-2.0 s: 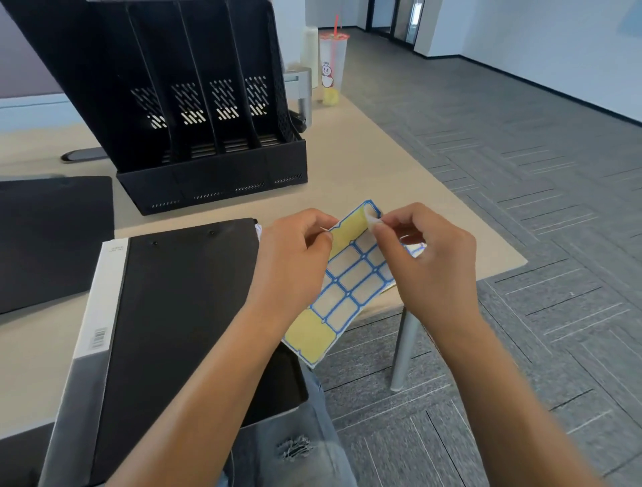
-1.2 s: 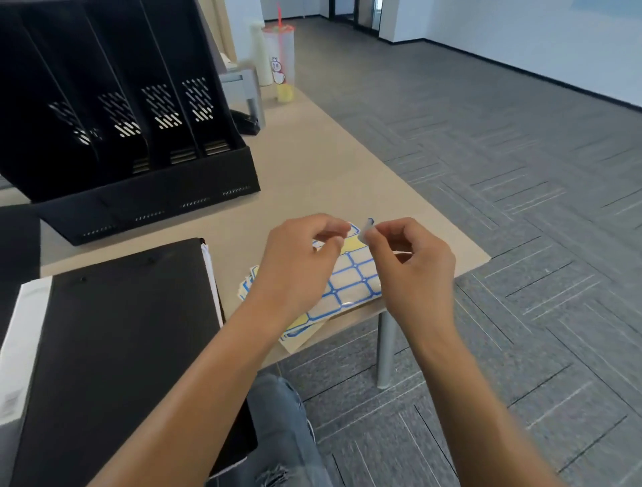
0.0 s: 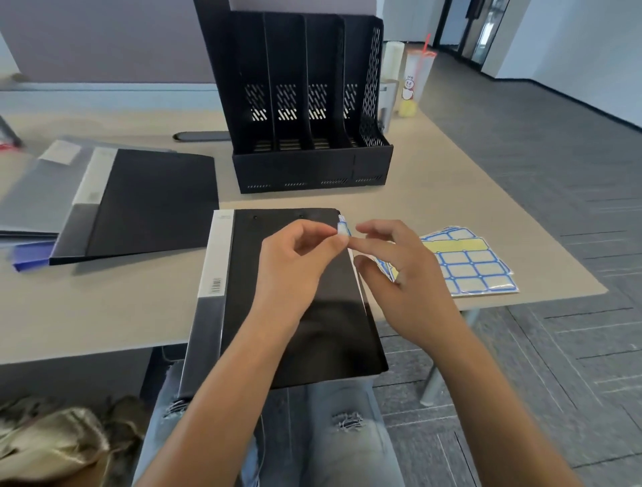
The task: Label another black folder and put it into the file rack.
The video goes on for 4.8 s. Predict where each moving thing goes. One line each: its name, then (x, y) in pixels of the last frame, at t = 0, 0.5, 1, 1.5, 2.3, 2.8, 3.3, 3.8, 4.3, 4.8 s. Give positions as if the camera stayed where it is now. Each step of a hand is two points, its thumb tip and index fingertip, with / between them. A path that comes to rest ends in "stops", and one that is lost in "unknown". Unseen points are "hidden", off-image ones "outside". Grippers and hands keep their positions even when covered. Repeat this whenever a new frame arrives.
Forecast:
black folder with white spine strip: (286, 296) (286, 296) (286, 296) (286, 296) (284, 271) (271, 199) (259, 177) (255, 174) (251, 161) (248, 156)
white label with blue border: (344, 231) (337, 240) (332, 240) (331, 227) (321, 226) (343, 121) (344, 93) (369, 70) (371, 60) (367, 61)
left hand: (340, 235)/(338, 232) (316, 246)/(323, 240) (313, 246)/(320, 240) (272, 232)/(244, 215) (230, 220)/(207, 196) (199, 150)/(147, 104) (232, 73)/outside (301, 38)/(313, 10) (320, 37)/(341, 7) (349, 38)/(344, 13)
right hand: (365, 259)/(344, 239) (354, 237)/(359, 233) (345, 239)/(348, 236) (339, 225)/(337, 233) (326, 227)/(328, 227) (344, 124)/(351, 131) (346, 97)/(352, 107) (377, 75)/(378, 77) (380, 60)/(380, 66) (380, 64)/(378, 67)

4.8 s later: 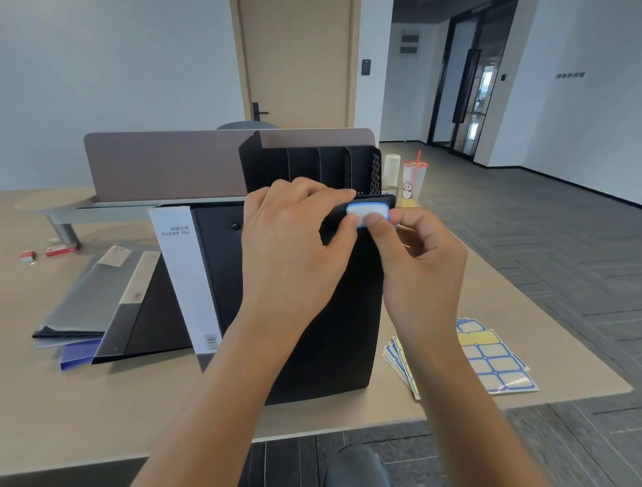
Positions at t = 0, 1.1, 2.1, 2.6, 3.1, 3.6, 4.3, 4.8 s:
right hand: (378, 216)/(376, 218) (377, 219)/(376, 226) (384, 221)/(381, 225) (385, 220)/(382, 220) (384, 218)/(381, 218) (383, 215)/(381, 219) (379, 212)/(400, 219) (388, 212)/(385, 215)

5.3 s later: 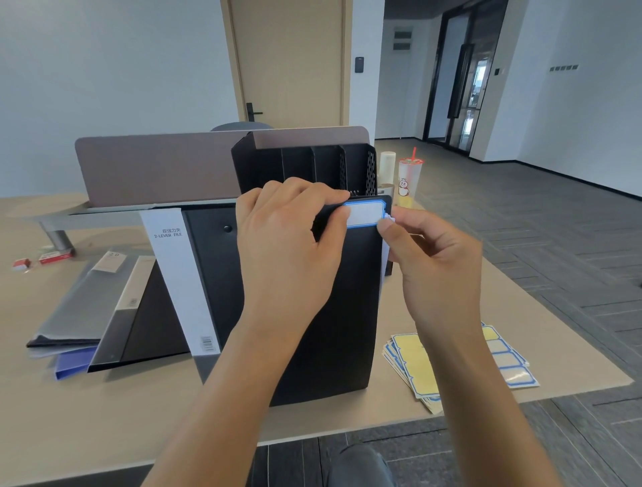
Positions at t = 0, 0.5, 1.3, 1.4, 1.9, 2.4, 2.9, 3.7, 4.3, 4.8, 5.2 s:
black folder with white spine strip: (284, 305) (285, 306) (283, 305) (284, 304) (284, 305) (286, 307) (287, 311) (306, 270) (323, 227) (306, 175) (275, 176)
white label with blue border: (363, 213) (365, 215) (364, 213) (363, 213) (363, 214) (365, 214) (362, 217) (388, 187) (399, 147) (351, 91) (290, 102)
left hand: (342, 204)/(343, 192) (340, 205)/(345, 196) (347, 217)/(343, 195) (342, 217)/(340, 196) (342, 206)/(344, 197) (344, 211)/(342, 198) (341, 223)/(340, 198) (259, 264)/(234, 248) (276, 242)/(264, 239) (289, 316)/(273, 291) (287, 327)/(271, 304)
right hand: (388, 221)/(386, 213) (392, 209)/(380, 219) (379, 211)/(379, 218) (378, 212)/(379, 217) (385, 205)/(381, 216) (384, 215)/(381, 216) (369, 231)/(377, 219) (361, 268)/(363, 255) (365, 258)/(369, 250) (332, 203)/(336, 203) (297, 196)/(301, 197)

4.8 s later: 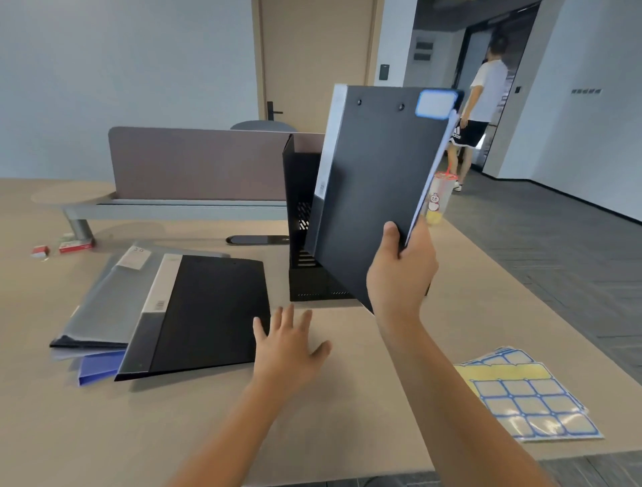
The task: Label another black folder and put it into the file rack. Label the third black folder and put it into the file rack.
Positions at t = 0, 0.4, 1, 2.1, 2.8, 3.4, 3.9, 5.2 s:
black folder with white spine strip: (376, 191) (333, 187) (312, 187) (296, 189) (303, 194) (295, 207) (300, 215) (300, 215)
black folder with white spine strip: (201, 313) (201, 313) (201, 313) (201, 313) (201, 313) (201, 313) (201, 313) (232, 425)
white label with blue border: (435, 103) (354, 109) (316, 110) hidden hidden hidden hidden hidden
left hand: (329, 336)/(310, 305) (325, 346)/(305, 319) (324, 346)/(304, 320) (324, 344)/(304, 318) (324, 344)/(304, 317) (324, 345)/(304, 319) (304, 342)/(290, 321) (271, 427)/(253, 388)
right hand: (397, 222)/(398, 222) (349, 209)/(350, 209) (321, 196)/(323, 192) (293, 213)/(296, 189) (303, 220)/(309, 193) (298, 244)/(302, 208) (310, 285)/(308, 261) outside/(285, 436)

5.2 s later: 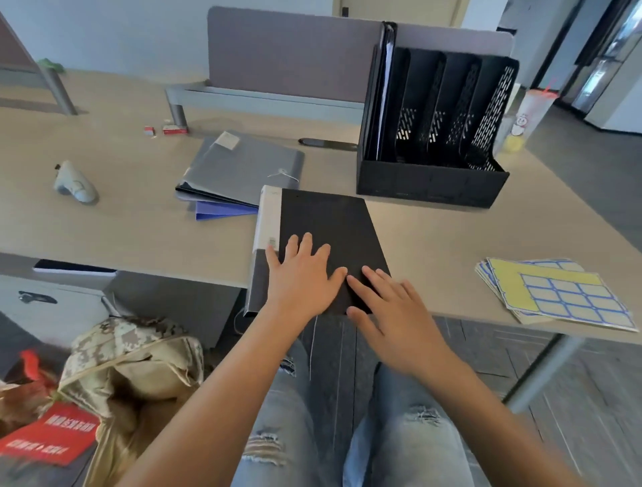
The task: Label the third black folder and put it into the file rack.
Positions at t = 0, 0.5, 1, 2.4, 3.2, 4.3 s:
black folder with white spine strip: (316, 249) (391, 269) (400, 270) stops
yellow sheet of blue-bordered labels: (560, 293) (560, 293) (560, 293) (563, 271) (543, 274) (545, 276)
white label with blue border: hidden hidden hidden (559, 267) (539, 275) (541, 284)
left hand: (342, 263)/(327, 240) (412, 287)/(400, 263) (512, 276)/(484, 260) (530, 273)/(533, 252) (523, 279)/(530, 282) (534, 276)/(539, 288)
right hand: (355, 304)/(351, 274) (435, 344)/(428, 304) (561, 316)/(570, 301) (543, 287)/(561, 269) (527, 287)/(539, 278) (537, 290)/(540, 289)

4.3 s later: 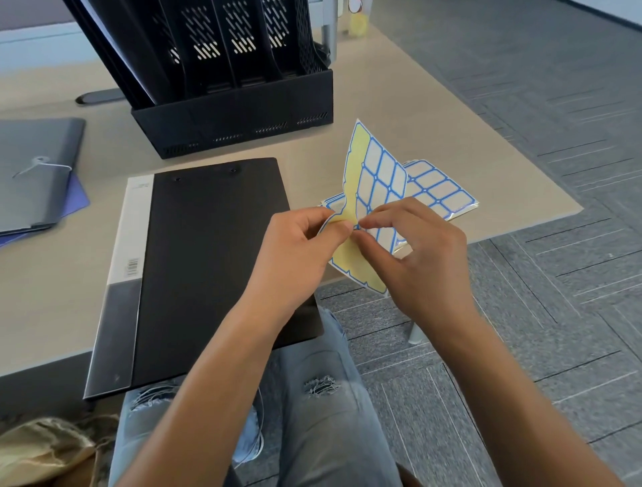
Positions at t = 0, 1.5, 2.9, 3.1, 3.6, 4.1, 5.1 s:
black folder with white spine strip: (201, 266) (201, 266) (201, 266) (201, 266) (201, 266) (210, 260) (120, 135)
yellow sheet of blue-bordered labels: (369, 206) (420, 196) (416, 206) stops
white label with blue border: (362, 222) (423, 198) (313, 210) (286, 216) (237, 210) (229, 225) (201, 65)
left hand: (348, 218)/(360, 228) (365, 191)/(375, 184) (296, 216)/(303, 214) (266, 225)/(274, 220) (185, 221)/(168, 208) (155, 212)/(116, 207) (29, 107)/outside
right hand: (362, 229)/(366, 226) (439, 202)/(434, 205) (341, 211)/(343, 201) (298, 216)/(301, 214) (249, 204)/(248, 207) (241, 220)/(241, 221) (228, 71)/(219, 75)

